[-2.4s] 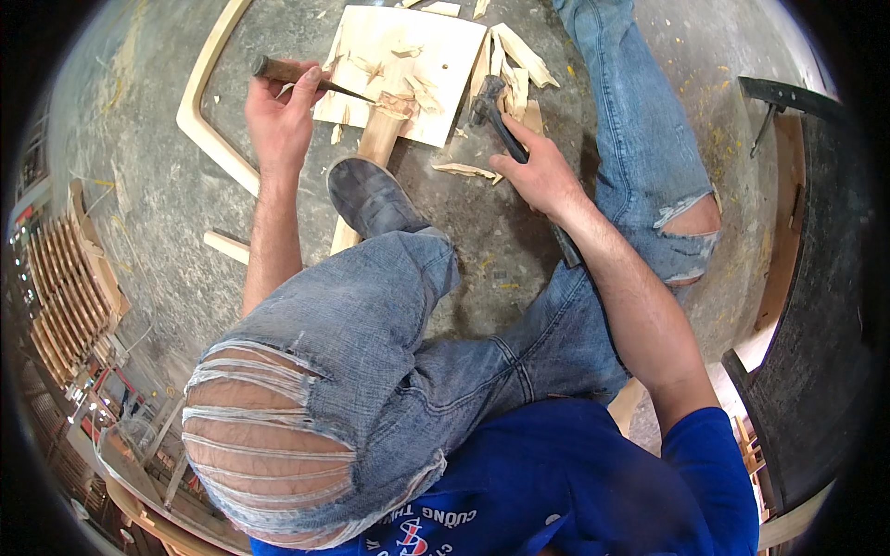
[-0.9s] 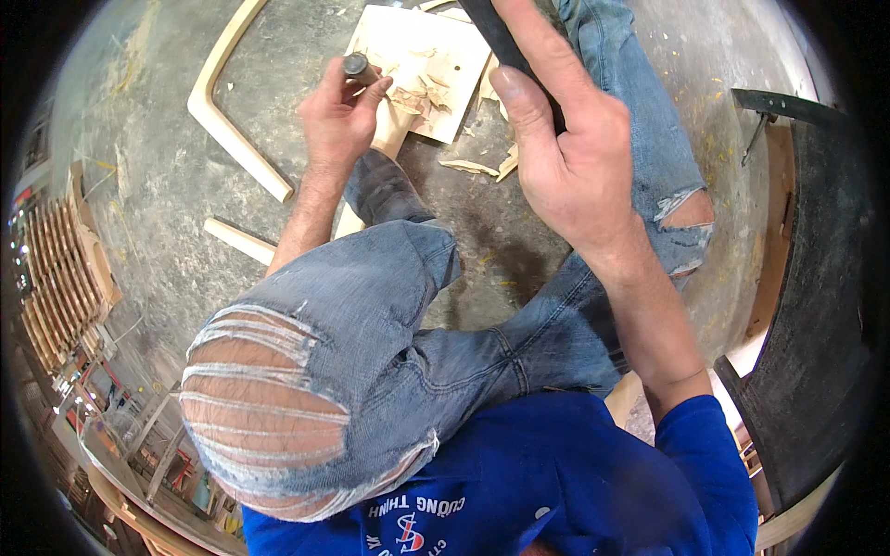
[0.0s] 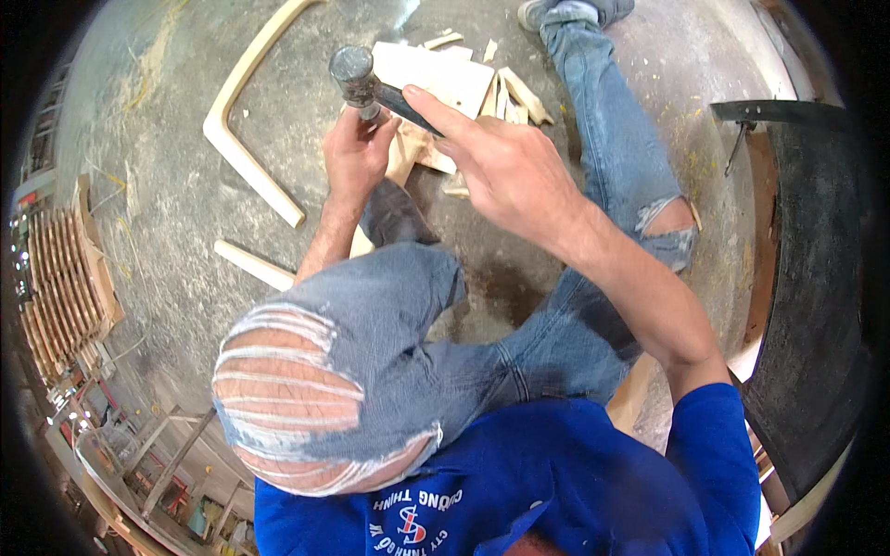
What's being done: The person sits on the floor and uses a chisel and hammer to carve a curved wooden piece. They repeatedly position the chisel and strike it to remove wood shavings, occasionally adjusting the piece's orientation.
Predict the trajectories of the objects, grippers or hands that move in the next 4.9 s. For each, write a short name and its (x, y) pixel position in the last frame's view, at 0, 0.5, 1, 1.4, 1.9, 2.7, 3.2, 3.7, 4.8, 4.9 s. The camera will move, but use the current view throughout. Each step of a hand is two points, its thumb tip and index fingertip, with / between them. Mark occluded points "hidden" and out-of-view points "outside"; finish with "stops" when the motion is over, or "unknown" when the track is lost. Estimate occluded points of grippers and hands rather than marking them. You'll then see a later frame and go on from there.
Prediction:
wooden-handled chisel: (369, 117) (372, 109) (375, 122) (381, 111) (354, 123) (320, 141) (364, 139) (389, 119) (393, 103) (394, 104)
black-handled hammer: (398, 103) (413, 53) (406, 118) (479, 77) (514, 114) (534, 125) (529, 134) (530, 136) (524, 142) (525, 143)
left hand: (396, 116)/(382, 106) (399, 117)/(384, 111) (398, 119)/(384, 112) (402, 119)/(386, 110) (402, 92)/(394, 101) (303, 164)/(317, 167) (342, 131)/(335, 140) (396, 100)/(381, 106) (407, 101)/(390, 95) (408, 101)/(391, 95)
right hand: (467, 153)/(423, 103) (463, 137)/(430, 70) (478, 161)/(430, 107) (484, 162)/(463, 96) (516, 146)/(525, 85) (526, 146)/(533, 103) (524, 154)/(529, 113) (524, 154)/(529, 116) stops

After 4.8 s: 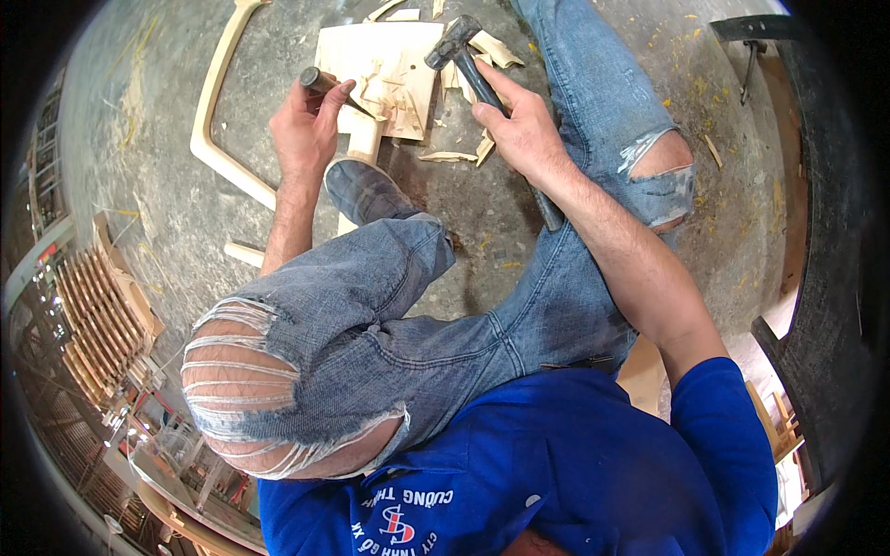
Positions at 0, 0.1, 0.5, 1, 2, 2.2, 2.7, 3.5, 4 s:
black-handled hammer: (485, 95) (486, 95) (486, 94) (484, 96) (484, 100) (483, 98) (424, 87) (324, 96) (323, 105)
left hand: (347, 85)/(333, 82) (349, 85)/(334, 82) (351, 85)/(334, 82) (357, 84)/(337, 84) (352, 88)/(332, 88) (352, 86)/(331, 86) (363, 94)/(342, 95) (359, 99)/(341, 98) (358, 103)/(342, 105)
right hand: (478, 113)/(479, 70) (479, 112)/(480, 68) (479, 113)/(481, 70) (477, 114)/(480, 69) (477, 117)/(480, 73) (477, 116)/(479, 72) (437, 118)/(411, 60) (383, 139)/(324, 96) (382, 138)/(322, 97)

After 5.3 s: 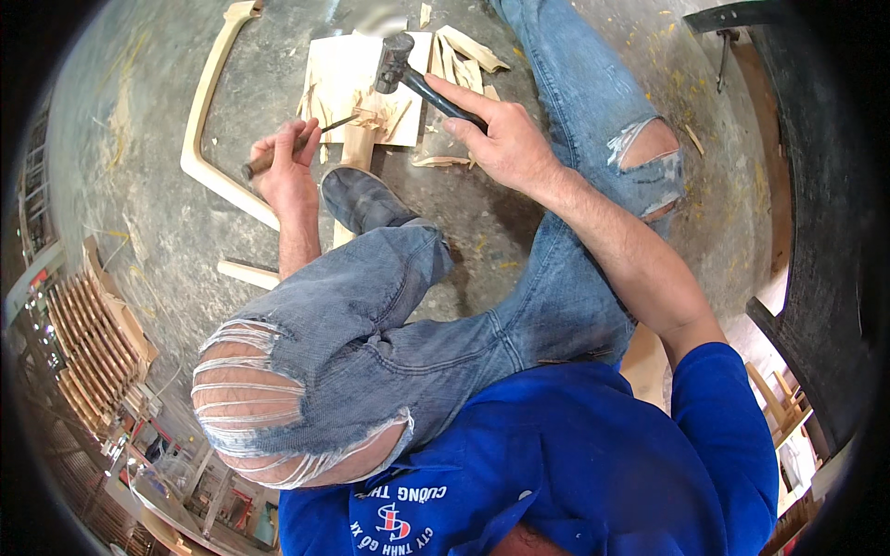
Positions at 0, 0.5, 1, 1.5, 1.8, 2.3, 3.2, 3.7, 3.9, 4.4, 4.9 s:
wooden-handled chisel: (296, 145) (322, 125) (326, 120) (331, 116) (333, 116) (334, 116) (344, 117) (344, 115) (340, 122) (341, 116) (343, 125)
black-handled hammer: (439, 100) (452, 98) (454, 96) (450, 95) (450, 94) (449, 94) (327, 103) (335, 98) (328, 69) (311, 94) (435, 82)
left hand: (287, 129)/(281, 139) (343, 111)/(328, 110) (351, 112)/(339, 111) (356, 112)/(344, 111) (359, 113)/(348, 111) (359, 114)/(346, 111) (368, 116)/(355, 115) (370, 117)/(357, 115) (369, 116)/(355, 116) (373, 115)/(357, 114) (333, 95)/(342, 121)
right hand: (450, 127)/(431, 83) (459, 123)/(442, 79) (461, 123)/(444, 79) (458, 122)/(441, 78) (457, 118)/(442, 73) (458, 117)/(441, 71) (396, 136)/(336, 105) (391, 143)/(338, 98) (389, 119)/(328, 71) (379, 129)/(315, 86) (445, 110)/(426, 59)

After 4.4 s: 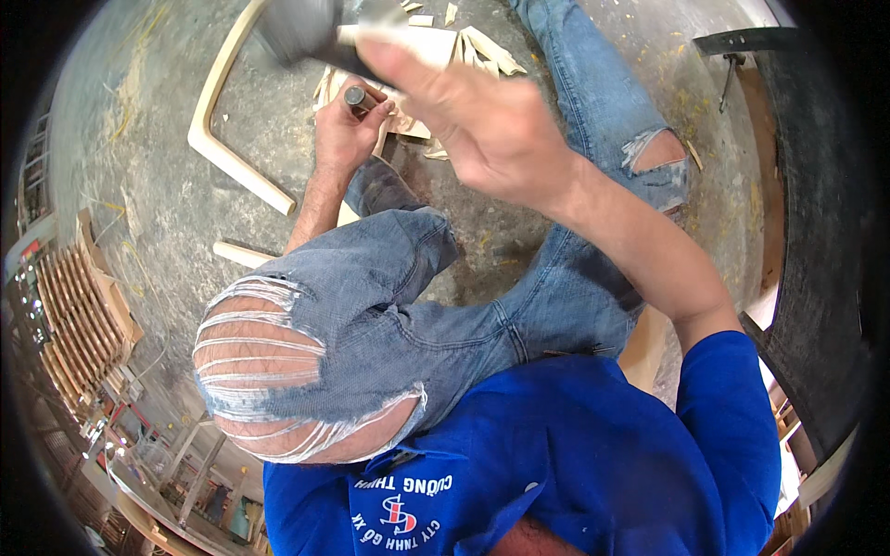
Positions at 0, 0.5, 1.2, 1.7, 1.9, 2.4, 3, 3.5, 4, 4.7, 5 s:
wooden-handled chisel: (362, 100) (367, 106) (320, 83) (348, 85) (334, 80) (314, 100) (310, 112) (310, 140) (313, 147) stops
black-handled hammer: (356, 61) (464, 73) (482, 80) (489, 89) (485, 90) (486, 95) (487, 97) stops
left hand: (393, 103)/(378, 100) (362, 75)/(366, 102) (257, 68)/(270, 93) (352, 54)/(342, 67) (347, 70)/(338, 72) (324, 89)/(317, 87) (317, 102)/(308, 98) (319, 133)/(309, 129) (315, 148)/(307, 141) stops
right hand: (415, 105)/(363, 53) (471, 100)/(459, 51) (481, 104)/(474, 62) (484, 105)/(484, 67) (479, 107)/(481, 71) (479, 110)/(481, 75) (479, 113)/(483, 80) (478, 117)/(481, 82) (477, 121)/(481, 85) stops

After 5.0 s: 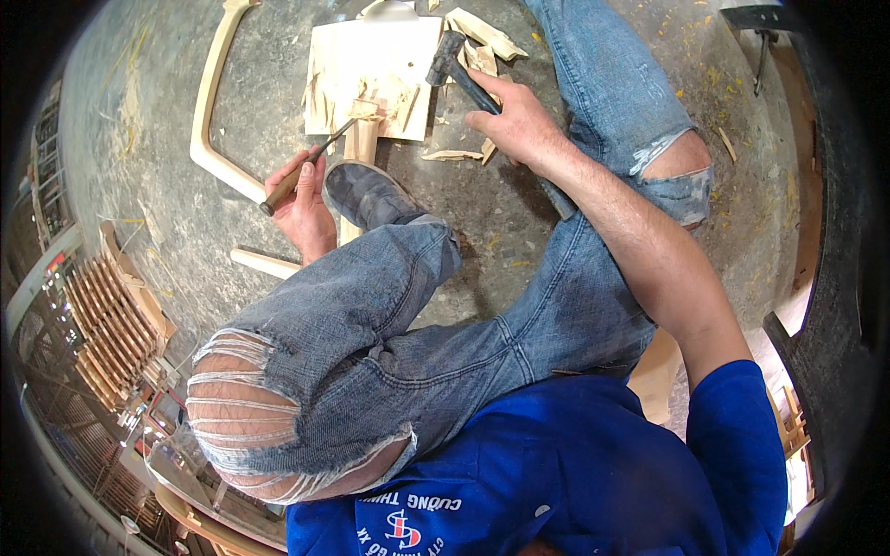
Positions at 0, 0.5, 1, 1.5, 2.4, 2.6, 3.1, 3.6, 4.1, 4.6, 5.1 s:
wooden-handled chisel: (303, 167) (303, 169) (311, 168) (309, 170) (309, 170) (316, 158) (308, 143) (311, 126) (318, 103) (322, 93) (324, 98)
black-handled hammer: (481, 96) (480, 97) (481, 99) (480, 100) (480, 101) (479, 102) (482, 103) (480, 104) (480, 104) (375, 60) (300, 71)
left hand: (306, 165)/(298, 160) (308, 164)/(299, 161) (323, 160)/(311, 156) (314, 162)/(303, 160) (317, 162)/(305, 160) (327, 153)/(313, 151) (320, 136)/(305, 132) (328, 116)/(312, 113) (340, 99)/(322, 100) (349, 95)/(331, 97) (355, 101)/(338, 102)
right hand: (470, 121)/(472, 79) (470, 122)/(472, 81) (471, 121)/(471, 75) (472, 126)/(471, 84) (473, 128)/(468, 84) (472, 127)/(467, 84) (472, 125)/(469, 79) (473, 127)/(466, 85) (469, 121)/(464, 78) (377, 82)/outside (362, 119)/(290, 63)

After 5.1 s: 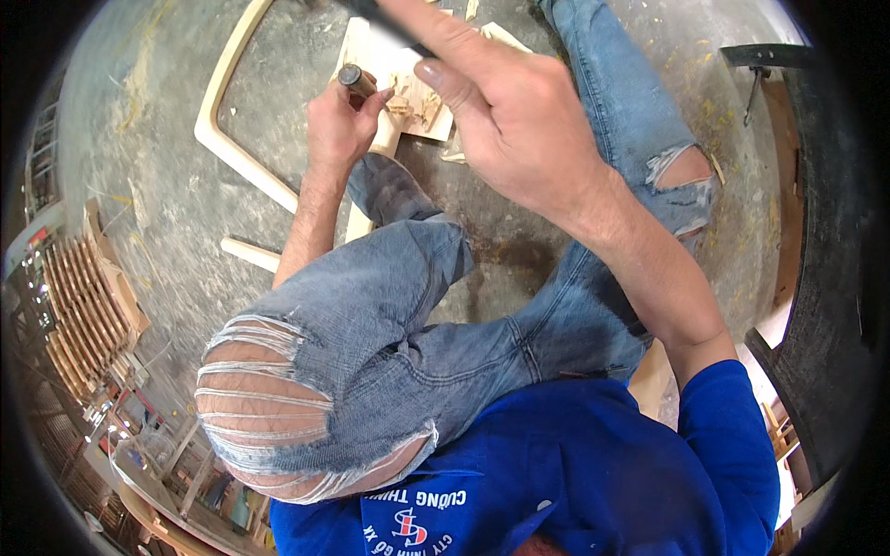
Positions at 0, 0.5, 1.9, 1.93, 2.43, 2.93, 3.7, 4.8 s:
wooden-handled chisel: (359, 83) (362, 99) (335, 109) (336, 109) (339, 85) (347, 84) (371, 98) (304, 109)
black-handled hammer: (394, 28) (384, 85) (516, 79) (516, 81) (512, 87) (504, 91) (411, 72) (493, 90)
left hand: (389, 92)/(371, 90) (388, 98)/(374, 97) (364, 88)/(346, 86) (365, 88)/(346, 87) (375, 73)/(357, 78) (384, 74)/(365, 85) (403, 95)/(388, 101) (316, 77)/(319, 90)
right hand: (437, 89)/(391, 16) (437, 115)/(395, 64) (516, 99)/(511, 56) (516, 100)/(510, 57) (511, 105)/(504, 63) (505, 109)/(497, 67) (461, 126)/(417, 75) (496, 110)/(486, 67)

